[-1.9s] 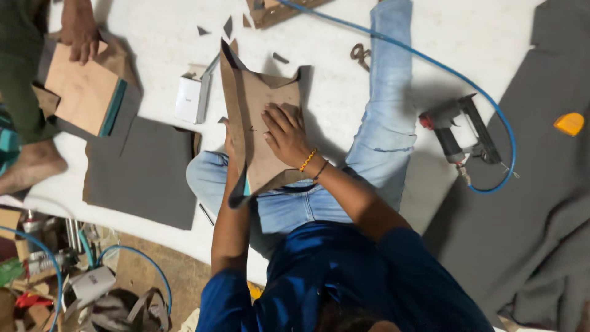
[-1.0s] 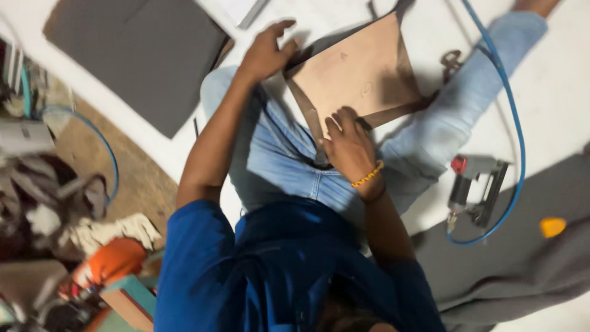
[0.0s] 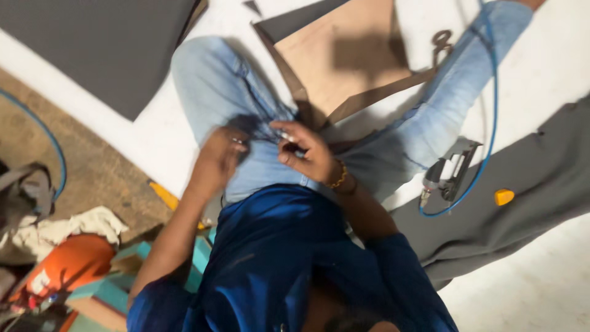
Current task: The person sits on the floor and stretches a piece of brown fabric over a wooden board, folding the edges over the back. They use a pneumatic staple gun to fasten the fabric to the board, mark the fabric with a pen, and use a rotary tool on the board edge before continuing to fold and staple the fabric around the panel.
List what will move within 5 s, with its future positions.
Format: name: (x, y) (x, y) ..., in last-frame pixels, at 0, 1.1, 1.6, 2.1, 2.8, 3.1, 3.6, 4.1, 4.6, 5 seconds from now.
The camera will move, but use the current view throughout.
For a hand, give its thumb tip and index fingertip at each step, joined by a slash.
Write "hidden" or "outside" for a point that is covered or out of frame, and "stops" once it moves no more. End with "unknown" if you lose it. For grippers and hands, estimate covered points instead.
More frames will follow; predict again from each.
wooden board with brown fabric cover: (341, 57) (341, 57) (341, 57) (341, 57) (341, 57) (341, 57) (341, 57) (352, 56) (381, 61) (427, 92)
black pen with white cap: (263, 138) (363, 77) (359, 77) (373, 70) (332, 107) (306, 112) (157, 116) (160, 104) stops
left hand: (233, 149)/(239, 142) (272, 76)/(268, 74) (276, 75)/(269, 74) (274, 78)/(274, 71) (304, 111)/(306, 91) (276, 117)/(280, 108) (156, 128)/(151, 119) (294, 18)/outside (338, 112)/(341, 94) (371, 129)/(382, 116)
right hand: (282, 155)/(280, 135) (354, 75)/(352, 70) (350, 75)/(348, 71) (362, 69)/(365, 64) (330, 106)/(331, 105) (298, 111)/(300, 110) (367, 46)/(372, 37) (356, 85)/(371, 89) (363, 66)/(364, 61) (408, 96)/(412, 102)

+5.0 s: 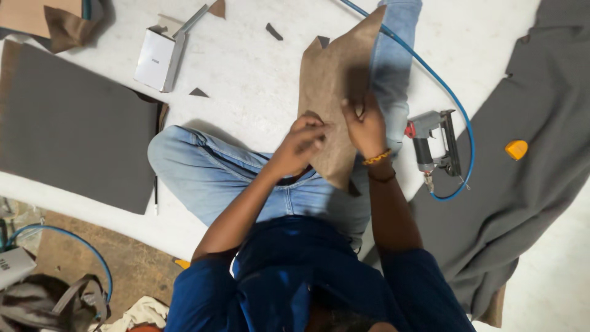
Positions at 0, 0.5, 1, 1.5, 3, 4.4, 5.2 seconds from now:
wooden board with brown fabric cover: (336, 97) (317, 97) (311, 89) (316, 89) (315, 136) (294, 91) (304, 115)
left hand: (320, 143)/(326, 129) (294, 82)/(295, 67) (319, 118)/(305, 84) (319, 108)/(301, 69) (318, 120)/(329, 114) (292, 109)/(281, 79) (304, 106)/(298, 69)
right hand: (348, 103)/(356, 106) (334, 96)/(325, 100) (326, 104)/(318, 111) (323, 103)/(313, 106) (349, 145)/(343, 143) (319, 91)/(304, 100) (315, 102)/(298, 105)

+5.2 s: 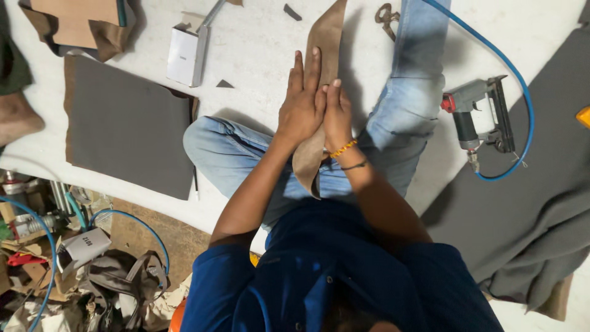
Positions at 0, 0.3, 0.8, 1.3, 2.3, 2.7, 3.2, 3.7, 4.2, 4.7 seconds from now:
wooden board with brown fabric cover: (320, 97) (321, 98) (318, 103) (319, 103) (311, 104) (299, 95) (298, 101) (296, 100) (286, 95) (284, 94)
pneumatic staple gun: (478, 114) (478, 114) (478, 114) (478, 114) (478, 114) (478, 114) (475, 113) (491, 110) (330, 108) (331, 97)
left hand: (326, 87)/(316, 49) (327, 90)/(318, 56) (303, 78)/(306, 58) (306, 92)/(305, 62) (301, 96)/(299, 67) (296, 103)/(295, 67) (288, 100)/(286, 61) (285, 98)/(282, 61) (284, 95)/(279, 57) (282, 95)/(274, 54)
right hand: (338, 81)/(320, 87) (339, 84)/(323, 90) (337, 93)/(323, 93) (336, 93)/(321, 95) (325, 101)/(312, 103) (307, 95)/(302, 99) (448, 135)/(472, 133) (466, 150)/(474, 144) (331, 129)/(328, 115) (333, 114)/(331, 105)

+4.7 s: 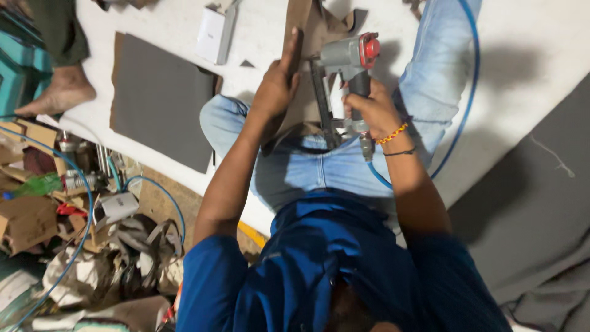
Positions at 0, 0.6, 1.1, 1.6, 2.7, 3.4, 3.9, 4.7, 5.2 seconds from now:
wooden board with brown fabric cover: (300, 74) (285, 57) (310, 54) (305, 71) (301, 80) (293, 76) (282, 73) (278, 74) (276, 76)
pneumatic staple gun: (343, 76) (360, 23) (360, 21) (360, 21) (360, 21) (360, 21) (354, 20) (316, 8) outside
left hand: (298, 75)/(290, 31) (291, 72)/(256, 38) (321, 70)/(295, 37) (284, 6)/outside (270, 29)/(283, 13) (288, 33)/outside (271, 54)/(264, 7) (261, 54)/(254, 7) (261, 58)/(257, 25)
right hand: (346, 96)/(346, 87) (350, 35)/(352, 27) outside outside (314, 7)/(304, 17) (302, 13)/(297, 18) (313, 31)/(328, 25) unknown

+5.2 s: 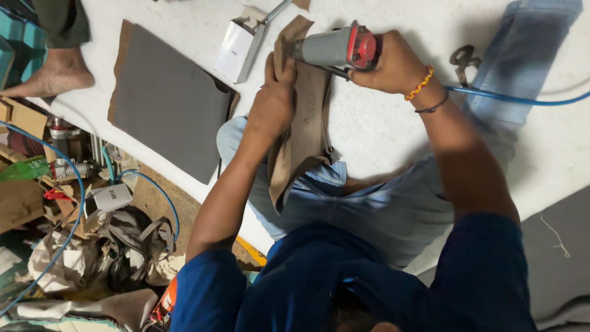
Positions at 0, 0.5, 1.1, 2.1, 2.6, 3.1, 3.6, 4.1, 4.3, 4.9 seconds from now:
wooden board with brown fabric cover: (301, 113) (300, 113) (308, 107) (322, 113) (328, 117) (302, 111) stops
pneumatic staple gun: (337, 52) (332, 51) (398, 60) (401, 58) (401, 58) (404, 60) (343, 61) (326, 69) (335, 52) (329, 80)
left hand: (287, 91)/(289, 56) (286, 93)/(288, 57) (310, 78)/(281, 34) (301, 78)/(305, 49) (335, 110)/(326, 67) (289, 111)/(291, 64) (286, 110)/(286, 66) (283, 105)/(285, 75) (284, 107)/(287, 67) (285, 106)/(265, 60)
right hand: (354, 76)/(359, 60) (351, 71)/(357, 57) (382, 77)/(379, 66) (341, 59)/(330, 65) (346, 62)/(336, 61) (353, 88)/(377, 67) (359, 82)/(359, 56) (340, 86)/(343, 72) (351, 70)/(356, 59) (340, 95)/(348, 82)

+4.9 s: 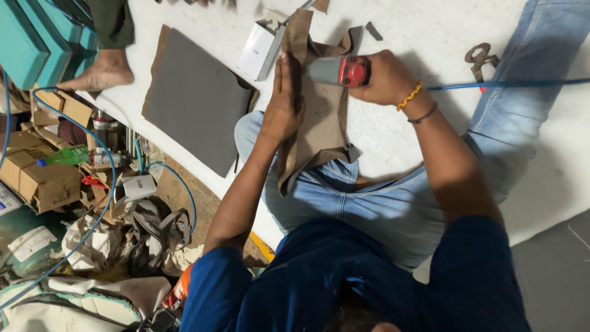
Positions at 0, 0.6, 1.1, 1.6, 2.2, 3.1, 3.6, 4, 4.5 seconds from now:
wooden board with brown fabric cover: (313, 106) (329, 102) (328, 100) (322, 103) (318, 104) (328, 68) (348, 68) (352, 75) (362, 78)
pneumatic staple gun: (341, 72) (409, 64) (409, 64) (414, 64) (352, 75) (414, 64) stops
left hand: (300, 100)/(282, 55) (336, 138)/(303, 86) (329, 123)/(307, 70) (311, 87)/(295, 72) (305, 87)/(291, 73) (329, 44)/(306, 24) (325, 87)/(337, 68) (324, 92)/(337, 70) (336, 97)/(348, 74)
right hand: (352, 89)/(361, 77) (344, 85)/(340, 90) (336, 84)/(333, 92) (348, 81)/(361, 74) (366, 91)/(371, 74) (393, 81)/(388, 70) (359, 79)/(351, 84) (365, 90)/(355, 92) (375, 110)/(363, 109)

